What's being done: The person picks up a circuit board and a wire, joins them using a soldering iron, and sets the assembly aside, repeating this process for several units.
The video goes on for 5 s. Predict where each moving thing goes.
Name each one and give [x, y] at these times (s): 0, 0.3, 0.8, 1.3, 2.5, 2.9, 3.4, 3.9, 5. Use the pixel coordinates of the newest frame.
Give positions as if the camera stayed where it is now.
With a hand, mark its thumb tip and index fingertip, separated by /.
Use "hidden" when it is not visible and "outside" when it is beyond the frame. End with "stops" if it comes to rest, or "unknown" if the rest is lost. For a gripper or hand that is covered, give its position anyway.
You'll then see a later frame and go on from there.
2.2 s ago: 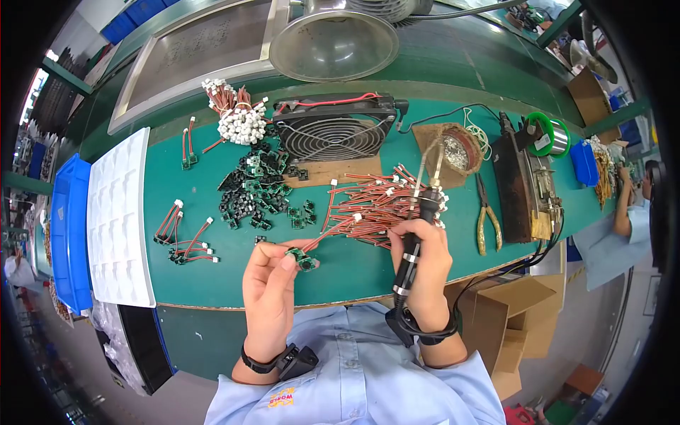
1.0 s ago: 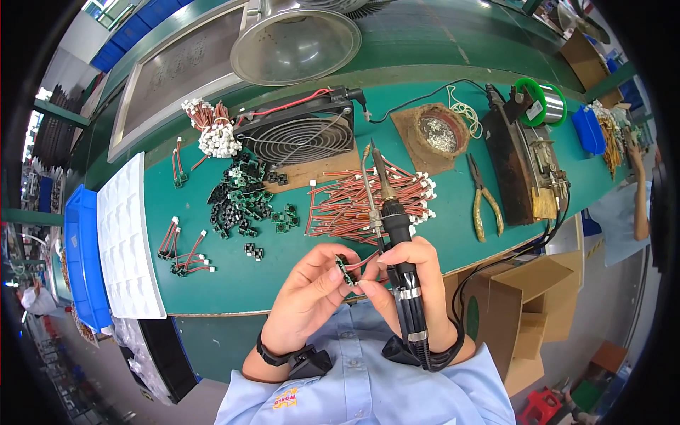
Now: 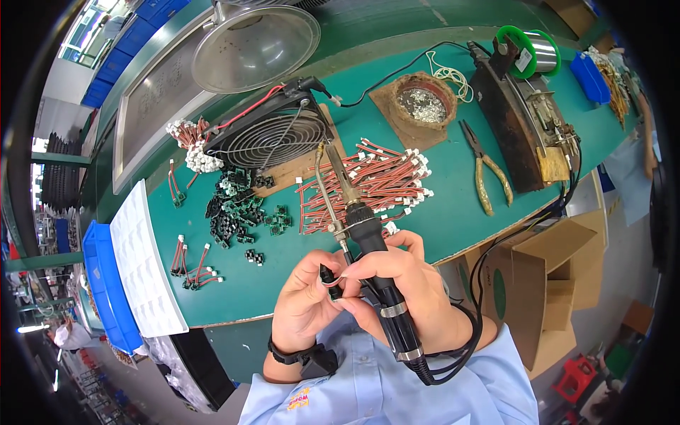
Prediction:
left hand: [316, 280]/[332, 266] [319, 282]/[334, 265] [320, 285]/[336, 265] [324, 287]/[331, 275] [306, 249]/[299, 246] [311, 250]/[303, 249] [312, 253]/[304, 251] [307, 253]/[298, 250] [280, 265]/[282, 263]
right hand: [349, 299]/[353, 271] [350, 300]/[356, 271] [351, 302]/[357, 269] [357, 297]/[361, 265] [392, 327]/[397, 297] [395, 328]/[402, 298] [397, 328]/[404, 298] [398, 333]/[401, 304] [438, 336]/[463, 286]

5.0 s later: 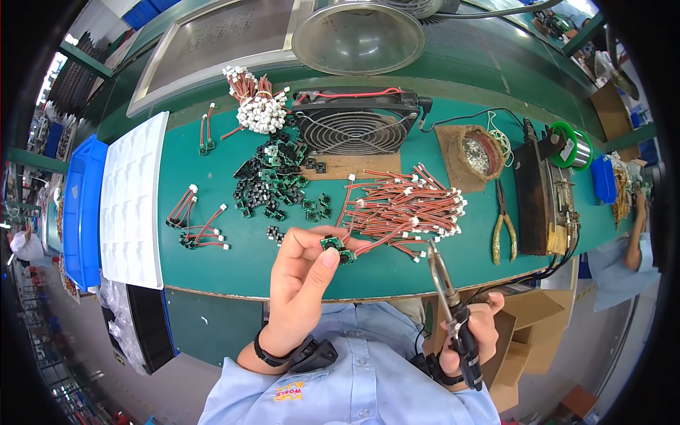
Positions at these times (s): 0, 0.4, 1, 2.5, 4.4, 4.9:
left hand: [334, 253]/[332, 251] [335, 261]/[330, 260] [335, 279]/[338, 274] [299, 261]/[291, 240] [368, 294]/[378, 279] [369, 294]/[380, 278]
right hand: [443, 352]/[476, 313] [444, 356]/[473, 313] [475, 336]/[506, 311] [413, 270]/[448, 248] [386, 303]/[425, 274] [389, 301]/[429, 273]

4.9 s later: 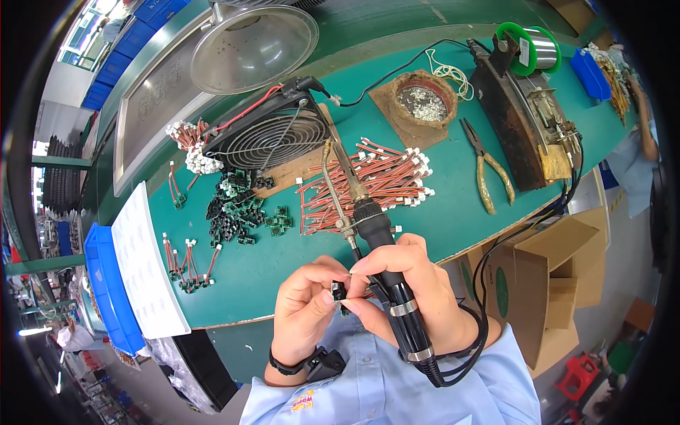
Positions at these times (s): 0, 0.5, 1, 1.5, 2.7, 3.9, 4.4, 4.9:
left hand: [330, 296]/[342, 276] [333, 299]/[342, 278] [330, 300]/[330, 287] [319, 281]/[317, 277] [306, 256]/[305, 254] [308, 257]/[309, 256] [307, 259]/[305, 256] [304, 261]/[302, 257]
right hand: [353, 298]/[366, 266] [355, 299]/[366, 265] [357, 301]/[361, 261] [407, 245]/[435, 203] [398, 337]/[402, 310] [398, 338]/[406, 307] [399, 341]/[404, 310] [407, 339]/[410, 315]

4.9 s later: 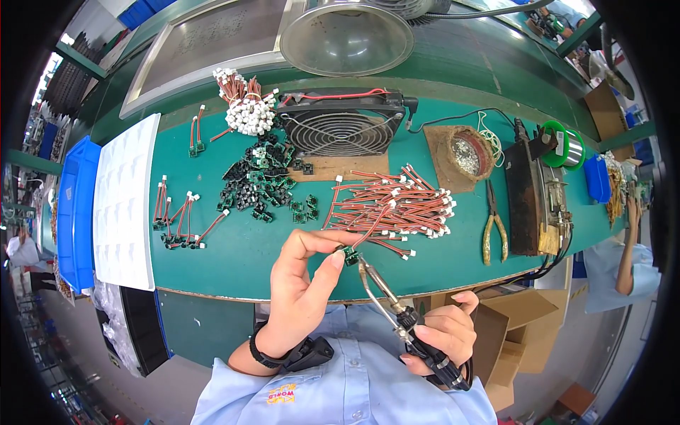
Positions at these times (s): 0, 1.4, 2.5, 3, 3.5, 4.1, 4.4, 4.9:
left hand: [339, 255]/[336, 251] [292, 256]/[294, 255] [355, 291]/[356, 263] [357, 291]/[361, 268] [352, 277]/[369, 265] [350, 278]/[368, 267] [351, 279]/[369, 266] [352, 279]/[368, 262]
right hand: [398, 352]/[414, 328] [406, 253]/[425, 245] [390, 298]/[431, 281] [387, 303]/[428, 276] [377, 307]/[414, 280] stops

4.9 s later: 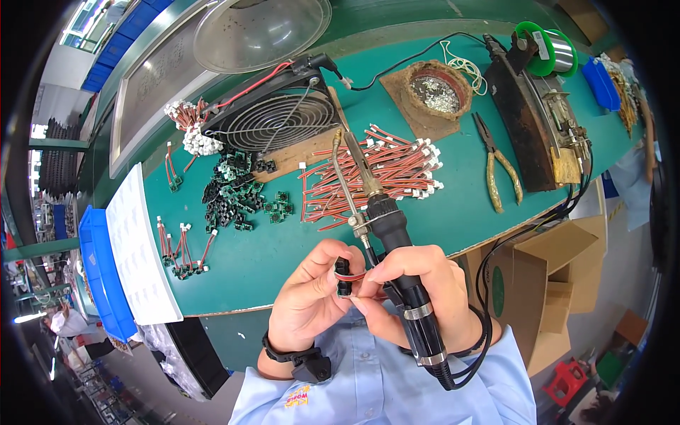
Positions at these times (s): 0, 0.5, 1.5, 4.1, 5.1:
left hand: [328, 272]/[344, 249] [330, 273]/[343, 251] [328, 274]/[341, 254] [301, 246]/[301, 237] [305, 250]/[302, 241]
right hand: [359, 297]/[382, 269] [359, 298]/[381, 266] [361, 298]/[376, 259] [402, 331]/[405, 305] [401, 331]/[406, 304]

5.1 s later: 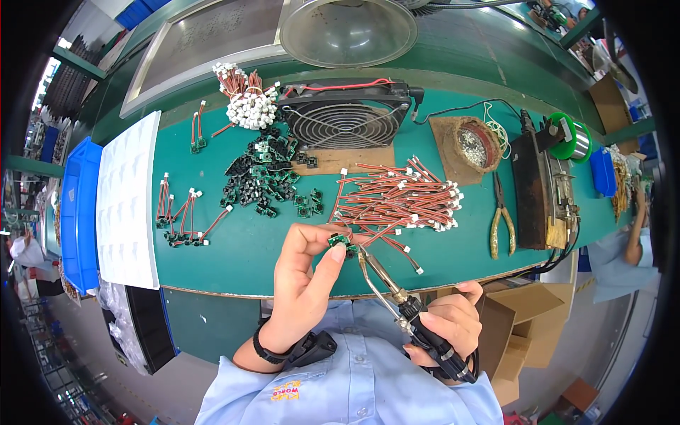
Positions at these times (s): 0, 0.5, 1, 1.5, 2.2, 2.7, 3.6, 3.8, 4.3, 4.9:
left hand: [340, 249]/[336, 240] [339, 251]/[332, 242] [331, 254]/[334, 247] [349, 272]/[349, 260] [351, 277]/[348, 266] [358, 277]/[352, 264] [280, 261]/[282, 252] [183, 246]/[184, 237] [208, 251]/[198, 235] [370, 285]/[367, 286]
right hand: [400, 341]/[418, 315] [402, 349]/[421, 322] [475, 262]/[507, 236] [464, 350]/[485, 308] [433, 364]/[444, 331] [434, 366]/[445, 333] [434, 259]/[447, 248] [417, 254]/[420, 252] [402, 251]/[403, 244] [386, 292]/[398, 285]

